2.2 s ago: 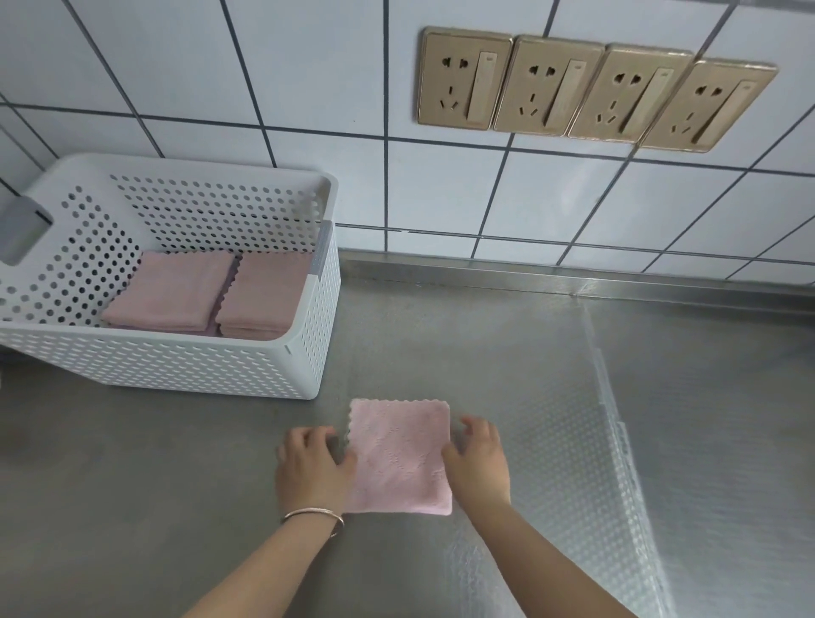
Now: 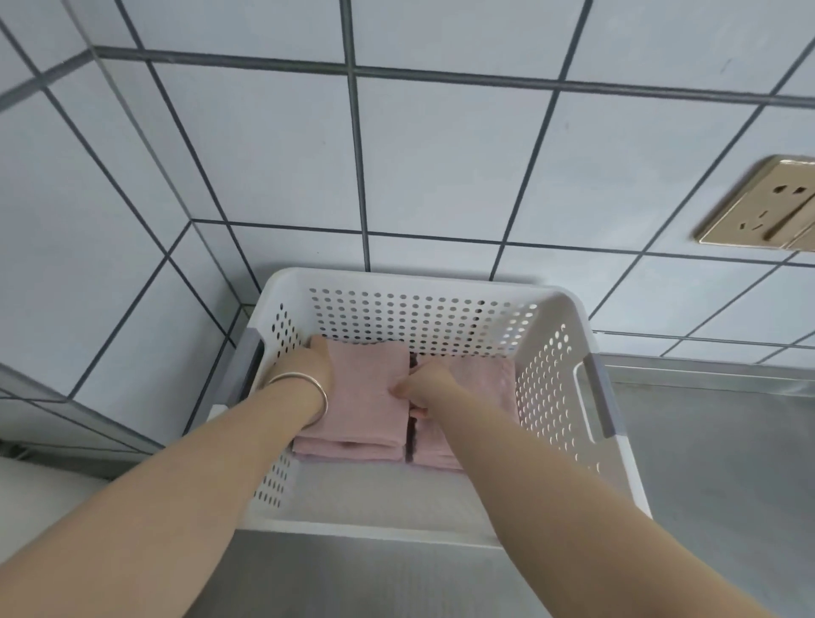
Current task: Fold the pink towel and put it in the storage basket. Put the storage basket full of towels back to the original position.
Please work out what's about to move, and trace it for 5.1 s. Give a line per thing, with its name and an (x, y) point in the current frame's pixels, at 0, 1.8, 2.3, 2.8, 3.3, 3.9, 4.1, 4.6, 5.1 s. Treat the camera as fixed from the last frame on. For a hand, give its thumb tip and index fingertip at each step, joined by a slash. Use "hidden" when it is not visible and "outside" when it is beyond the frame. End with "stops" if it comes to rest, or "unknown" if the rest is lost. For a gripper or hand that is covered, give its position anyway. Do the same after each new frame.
white perforated storage basket: (420, 408) (420, 408) (420, 408) (420, 408) (420, 408) (404, 413) (404, 414) (583, 549) outside
left hand: (315, 348)/(305, 344) (360, 468)/(377, 384) (397, 437)/(404, 371) (402, 425)/(397, 355) (388, 437)/(389, 365) (270, 370)/(263, 343) (267, 372)/(264, 358) (374, 440)/(396, 460) outside
right hand: (388, 388)/(401, 384) (377, 408)/(388, 417) (491, 404)/(499, 395) (477, 408)/(489, 397) (419, 438)/(420, 373) (577, 405)/(595, 363) (582, 393)/(577, 378) outside unknown

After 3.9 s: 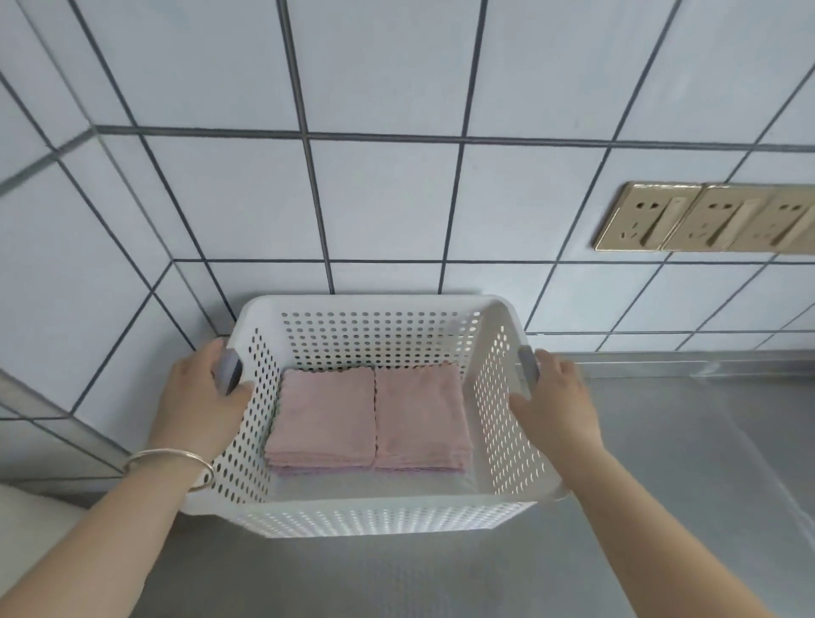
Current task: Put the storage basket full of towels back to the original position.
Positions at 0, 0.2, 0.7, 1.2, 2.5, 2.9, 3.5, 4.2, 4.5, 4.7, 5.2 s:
white perforated storage basket: (373, 414) (373, 416) (520, 498) outside hidden hidden hidden hidden hidden hidden hidden
left hand: (250, 385)/(243, 361) (247, 388)/(244, 376) (340, 418)/(359, 434) (644, 514)/(684, 503) unknown
right hand: (520, 392)/(532, 356) (522, 381)/(519, 370) (750, 497)/(751, 528) outside unknown

